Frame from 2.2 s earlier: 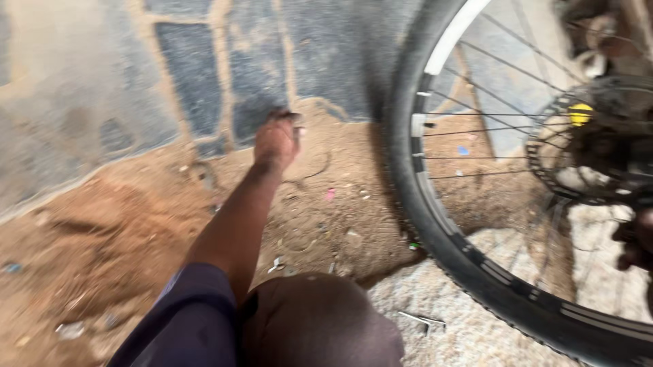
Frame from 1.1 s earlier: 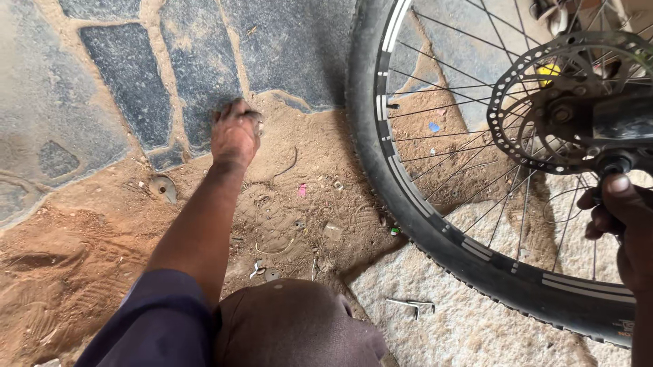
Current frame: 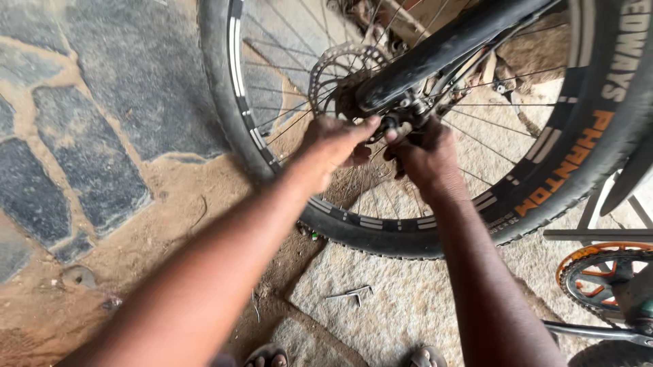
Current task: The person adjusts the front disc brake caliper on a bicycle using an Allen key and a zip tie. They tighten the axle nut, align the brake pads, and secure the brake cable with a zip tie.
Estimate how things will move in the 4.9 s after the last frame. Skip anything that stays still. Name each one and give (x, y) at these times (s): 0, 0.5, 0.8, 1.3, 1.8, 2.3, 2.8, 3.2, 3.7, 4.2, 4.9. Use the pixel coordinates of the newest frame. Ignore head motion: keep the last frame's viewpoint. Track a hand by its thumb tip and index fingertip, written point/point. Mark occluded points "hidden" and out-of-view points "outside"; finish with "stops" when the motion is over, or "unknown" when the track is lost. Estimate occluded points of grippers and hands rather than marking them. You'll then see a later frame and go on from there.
small metal bolt: hidden hidden hidden hidden (372, 124) (387, 122) (392, 115) (396, 117) (396, 118) hidden hidden
left hand: (372, 126)/(366, 134) (387, 119)/(376, 130) (392, 123)/(379, 130) (401, 117)/(383, 123) (359, 133)/(354, 127) (382, 125)/(380, 121) (386, 117)/(392, 114) (389, 124)/(393, 117) (393, 124)/(390, 119) (393, 134)/(392, 117) (399, 130)/(395, 116)
right hand: (387, 131)/(394, 122) (389, 127)/(394, 123) (393, 130)/(398, 127) (398, 129)/(403, 124) (398, 128)/(403, 126) (396, 127)/(404, 123) (396, 127)/(403, 121) (396, 127)/(403, 119) (397, 126)/(404, 121) (401, 125)/(407, 119) (405, 110)/(403, 114)

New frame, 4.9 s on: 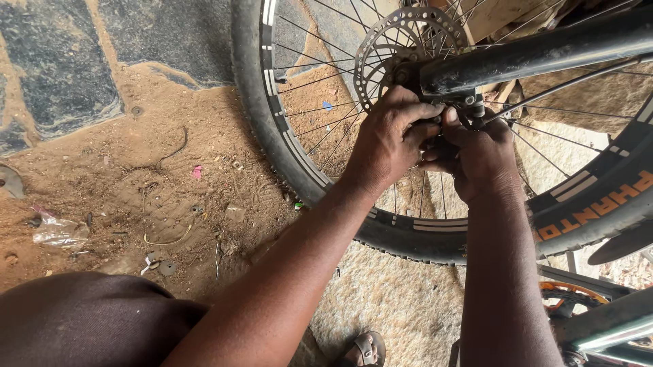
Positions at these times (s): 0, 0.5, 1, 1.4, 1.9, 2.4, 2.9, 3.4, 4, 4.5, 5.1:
left hand: (432, 129)/(435, 113) (436, 129)/(435, 109) (435, 128)/(441, 102) (439, 127)/(443, 102) (433, 127)/(440, 103) (442, 126)/(444, 108) (441, 128)/(445, 108) (439, 128)/(441, 107) (430, 126)/(428, 110) (430, 126)/(435, 103) (436, 125)/(441, 101)
right hand: (449, 110)/(442, 113) (449, 113)/(448, 109) (451, 112)/(446, 115) (451, 118)/(441, 125) (434, 124)/(433, 117) (442, 131)/(438, 115) (446, 132)/(449, 118) (446, 135)/(447, 118) (367, 287)/(355, 278) (337, 267)/(337, 268) (505, 169)/(506, 158)

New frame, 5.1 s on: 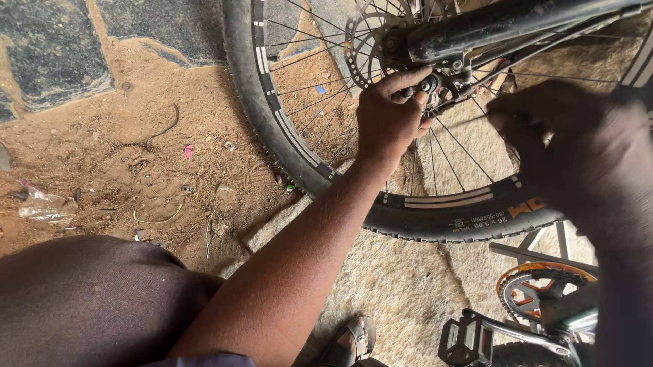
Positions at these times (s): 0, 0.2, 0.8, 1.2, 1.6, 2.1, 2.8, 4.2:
dark Allen key: hidden (469, 85) (436, 82) (429, 90) (422, 98) (414, 107) hidden hidden
left hand: (425, 93)/(430, 69) (425, 92)/(430, 68) (430, 92)/(434, 67) (426, 100)/(431, 77) (434, 94)/(429, 69) (449, 105)/(430, 82) (429, 101)/(423, 88) (438, 101)/(431, 82)
right hand: (490, 125)/(491, 114) (473, 82)/(479, 74) (467, 85)/(449, 70) (425, 100)/(412, 105) (442, 88)/(427, 94) (406, 115)/(404, 97) (393, 68)/(391, 60) (422, 102)/(407, 92)

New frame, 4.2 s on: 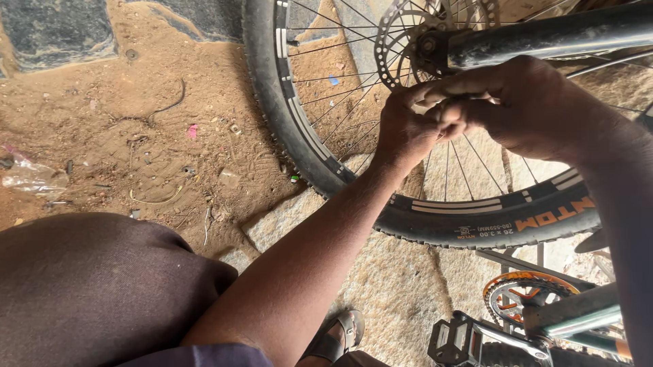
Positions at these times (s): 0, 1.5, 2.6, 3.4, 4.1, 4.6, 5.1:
left hand: (460, 108)/(456, 87) (452, 108)/(456, 79) (449, 111)/(457, 79) (439, 110)/(456, 72) (448, 109)/(457, 80) (441, 112)/(451, 79) (451, 107)/(461, 79)
right hand: (451, 109)/(436, 96) (447, 118)/(443, 107) (450, 108)/(442, 99) (467, 108)/(466, 98) (441, 94)/(435, 69) (444, 88)/(442, 64) (455, 104)/(465, 101)

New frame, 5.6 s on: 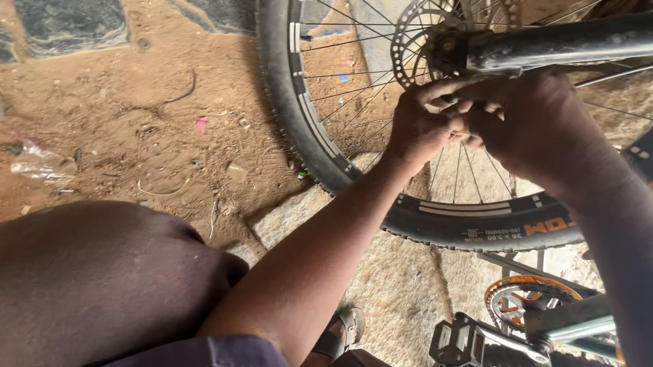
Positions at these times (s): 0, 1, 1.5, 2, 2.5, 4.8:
black brake caliper arm: hidden hidden hidden hidden (461, 93) (449, 98)
left hand: (469, 109)/(473, 81) (469, 104)/(472, 80) (465, 111)/(475, 77) (454, 118)/(442, 120) (456, 112)/(448, 139) (428, 132)/(464, 23)
right hand: (448, 104)/(444, 88) (488, 106)/(499, 93) (467, 102)/(495, 110) (495, 108)/(478, 109) (577, 199)/(579, 204) (512, 207)/(521, 201)

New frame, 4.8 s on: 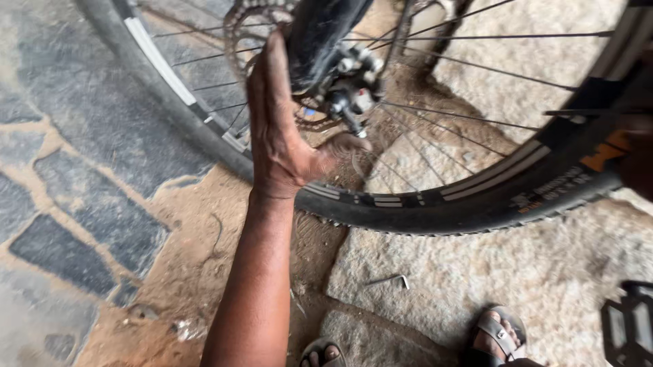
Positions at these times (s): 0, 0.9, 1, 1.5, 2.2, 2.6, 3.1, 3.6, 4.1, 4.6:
dark Allen key: (576, 113) (573, 107) (573, 103) (570, 135) (512, 192) (523, 206) hidden hidden hidden (366, 186)
black brake caliper arm: (347, 115) (352, 126) (350, 129) (346, 136) (349, 134) (350, 128) (350, 130) (353, 126) (349, 130) (349, 130)
thin steel brake cable end: hidden (386, 170) (386, 170) (386, 170) (386, 170) (386, 170) (386, 170) (386, 170) (365, 169) (347, 169)
left hand: (367, 155)/(276, 55) (365, 152)/(271, 68) (368, 152)/(274, 63) (379, 148)/(271, 59) (391, 146)/(278, 63) (403, 137)/(282, 69) (406, 135)/(279, 78) (362, 126)/(274, 86) (367, 151)/(363, 139) (345, 170)/(345, 181)
right hand: (595, 119)/(599, 105) (618, 100)/(626, 91) (616, 96)/(627, 90) (607, 139)/(609, 138) (554, 206)/(542, 190) (547, 222)/(544, 209) (565, 220)/(557, 209) (488, 253)/(483, 239) (394, 135)/(391, 141) (350, 147)/(342, 144)

